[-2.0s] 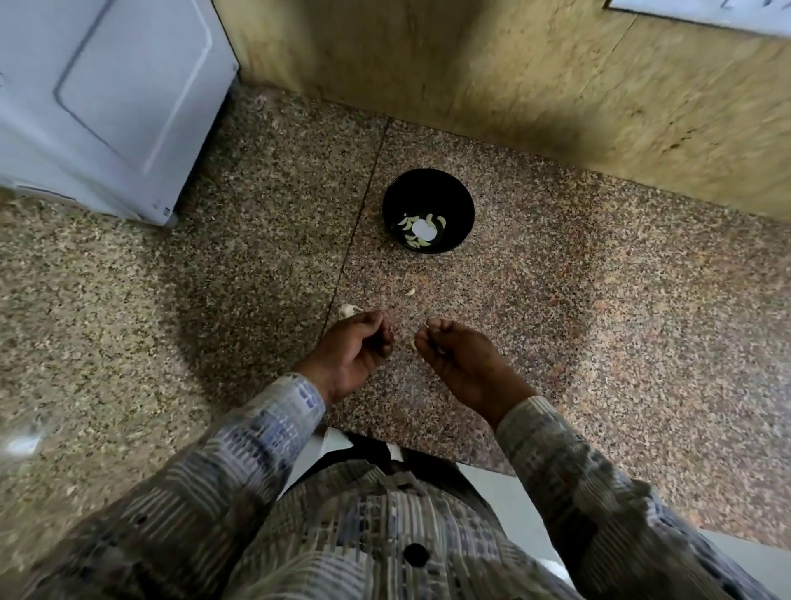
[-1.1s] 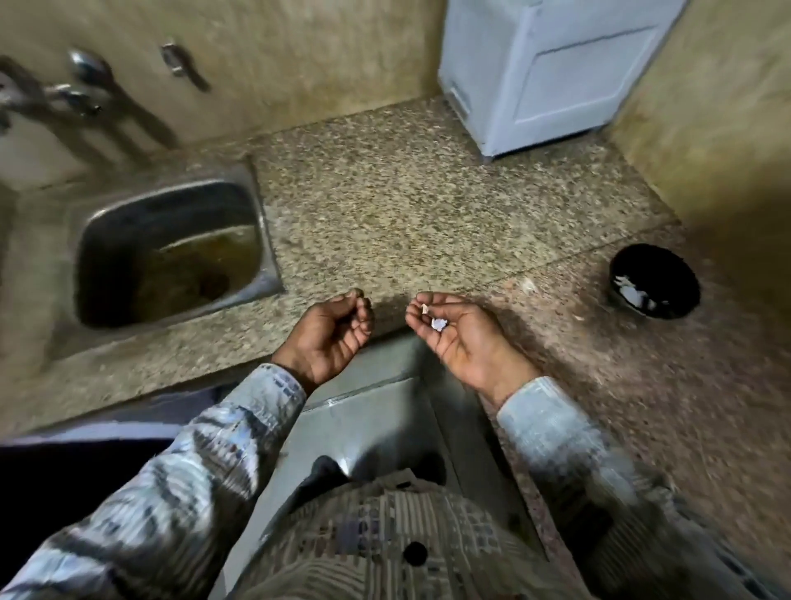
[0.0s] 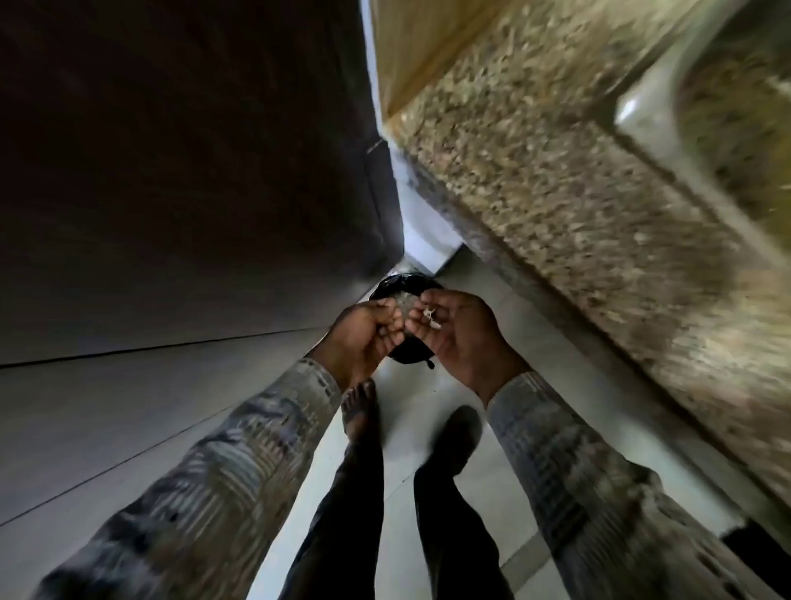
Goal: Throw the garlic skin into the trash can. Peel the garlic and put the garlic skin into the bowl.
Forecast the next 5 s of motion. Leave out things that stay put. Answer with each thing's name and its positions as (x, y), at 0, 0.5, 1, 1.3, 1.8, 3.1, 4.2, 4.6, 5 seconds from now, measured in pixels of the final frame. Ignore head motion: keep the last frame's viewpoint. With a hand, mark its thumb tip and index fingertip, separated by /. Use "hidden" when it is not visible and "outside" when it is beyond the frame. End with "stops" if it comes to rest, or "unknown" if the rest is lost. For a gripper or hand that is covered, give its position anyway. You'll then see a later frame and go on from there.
left hand: (390, 317)/(396, 310) (386, 304)/(400, 305) (378, 306)/(394, 307) (390, 354)/(411, 322) outside outside outside outside outside
right hand: (426, 300)/(423, 302) (414, 293)/(400, 302) (399, 313)/(400, 293) (440, 379)/(445, 318) outside outside outside outside outside

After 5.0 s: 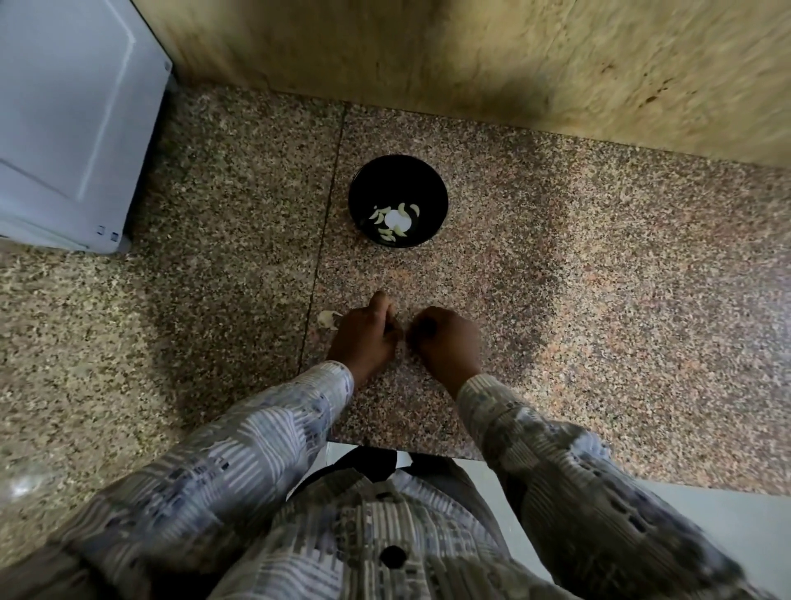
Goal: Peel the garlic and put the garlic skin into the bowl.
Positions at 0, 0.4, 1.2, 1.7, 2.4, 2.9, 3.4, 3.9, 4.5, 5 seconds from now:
small garlic clove: (404, 328) (404, 319) (515, 276) (549, 323) (583, 356) (524, 350) hidden hidden hidden hidden
left hand: (394, 327)/(388, 317) (401, 310)/(386, 311) (505, 285)/(516, 266) (533, 338)/(550, 324) (572, 371)/(585, 349) (508, 362)/(520, 358) (418, 317)/(429, 331) (397, 304)/(400, 302) (399, 304)/(403, 307) (393, 306)/(407, 307)
right hand: (417, 323)/(416, 335) (421, 323)/(415, 321) (536, 295)/(526, 289) (561, 326)/(533, 327) (610, 363)/(578, 362) (541, 363)/(525, 377) (426, 329)/(420, 339) (407, 310)/(398, 310) (415, 297)/(406, 297) (408, 295)/(402, 294)

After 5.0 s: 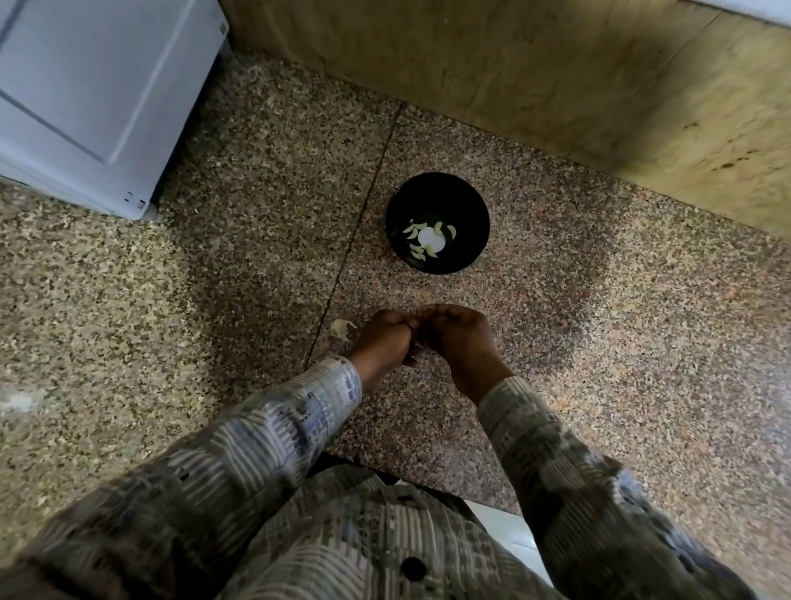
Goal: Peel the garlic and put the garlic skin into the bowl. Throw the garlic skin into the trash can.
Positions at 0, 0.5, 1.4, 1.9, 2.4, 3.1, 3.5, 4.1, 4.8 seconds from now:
left hand: (409, 329)/(424, 333) (401, 337)/(413, 337) (293, 558)/(300, 567) outside outside outside outside outside outside
right hand: (427, 321)/(421, 319) (436, 337)/(430, 334) (334, 547)/(329, 546) outside outside outside outside outside outside

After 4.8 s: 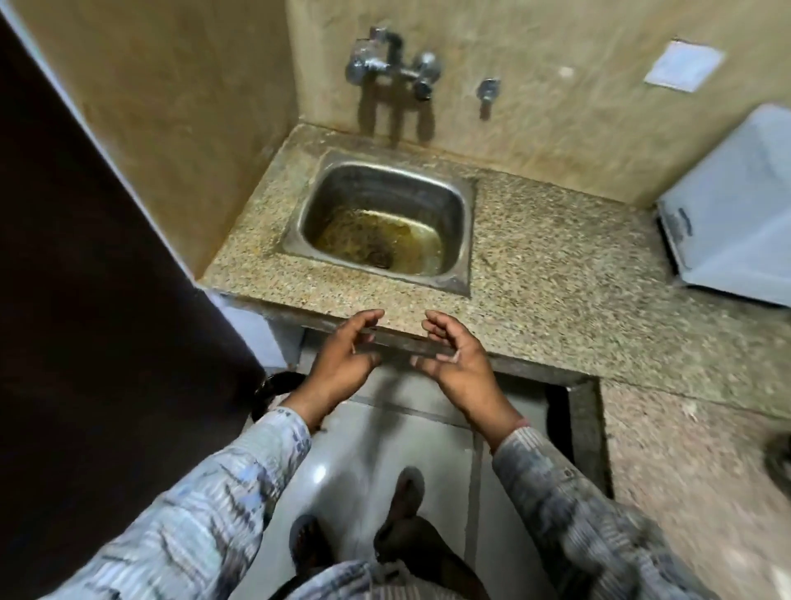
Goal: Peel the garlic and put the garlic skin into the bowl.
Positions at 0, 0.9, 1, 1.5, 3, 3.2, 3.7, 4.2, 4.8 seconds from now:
partial garlic bulb: (690, 408) (690, 408) (690, 408) (681, 411) (707, 459) (702, 457) (696, 451) (689, 442) (703, 442)
left hand: (375, 360)/(385, 315) (723, 430)/(761, 408) (735, 438)/(771, 420) (707, 411)/(726, 407) (741, 453)/(742, 461) (732, 452)/(737, 459) (719, 446)/(734, 453) (716, 437)/(727, 445) (734, 436)/(743, 445)
right hand: (411, 365)/(423, 315) (764, 465)/outside (780, 478)/outside (745, 463)/(741, 473) (736, 459)/(747, 461) (737, 456)/(745, 459) (732, 445)/(738, 449) (722, 439)/(729, 443) (740, 439)/(744, 441)

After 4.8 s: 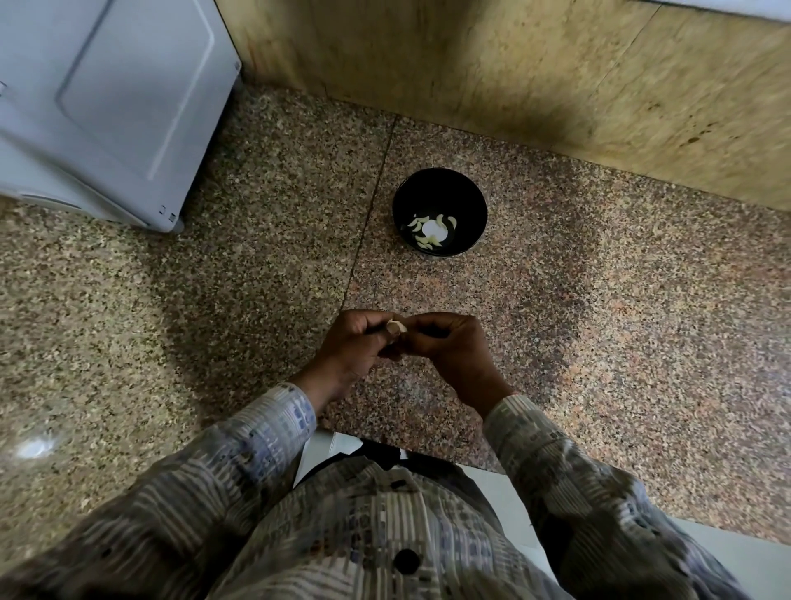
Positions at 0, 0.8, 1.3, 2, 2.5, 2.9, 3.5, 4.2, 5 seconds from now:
partial garlic bulb: (395, 328) (432, 327) (431, 350) (463, 341) (436, 342) (380, 333) (355, 326) (330, 319) (330, 319)
left hand: (396, 328)/(407, 325) (424, 329)/(432, 323) (429, 351)/(438, 340) (470, 350)/(475, 338) (441, 348)/(449, 334) (382, 334)/(389, 322) (345, 313)/(345, 310) (392, 347)/(395, 339) (416, 345)/(419, 343)
right hand: (402, 340)/(404, 326) (458, 322)/(453, 318) (452, 353)/(446, 349) (489, 356)/(488, 355) (449, 353)/(442, 350) (390, 344)/(378, 337) (369, 319)/(359, 318) (429, 362)/(421, 353) (431, 341)/(438, 343)

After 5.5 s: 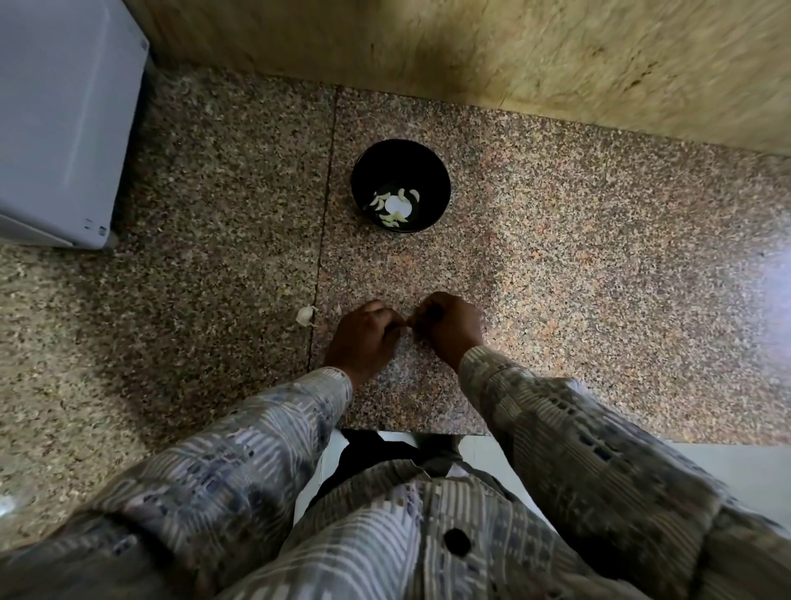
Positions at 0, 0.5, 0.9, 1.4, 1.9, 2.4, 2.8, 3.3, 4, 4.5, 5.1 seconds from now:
small garlic clove: (407, 325) (410, 326) (409, 326) (412, 310) (460, 257) (504, 209) (559, 198) (623, 198) (582, 258) (468, 271) (413, 277)
left hand: (403, 327)/(399, 326) (400, 328)/(399, 327) (397, 328)/(399, 329) (407, 302)/(411, 309) (450, 257)/(457, 268) (522, 223)/(534, 213) (609, 214)/(636, 201) (715, 262)/(695, 218) (717, 334)/(689, 286) (449, 348)/(466, 344) (368, 397)/(378, 384)
right hand: (422, 326)/(423, 323) (418, 315)/(423, 320) (417, 320)/(417, 323) (422, 317)/(416, 313) (475, 275)/(476, 269) (584, 224)/(547, 228) (652, 226)/(657, 198) (744, 242)/(736, 214) (687, 304)/(672, 287) (473, 303)/(466, 296) (418, 300)/(411, 295)

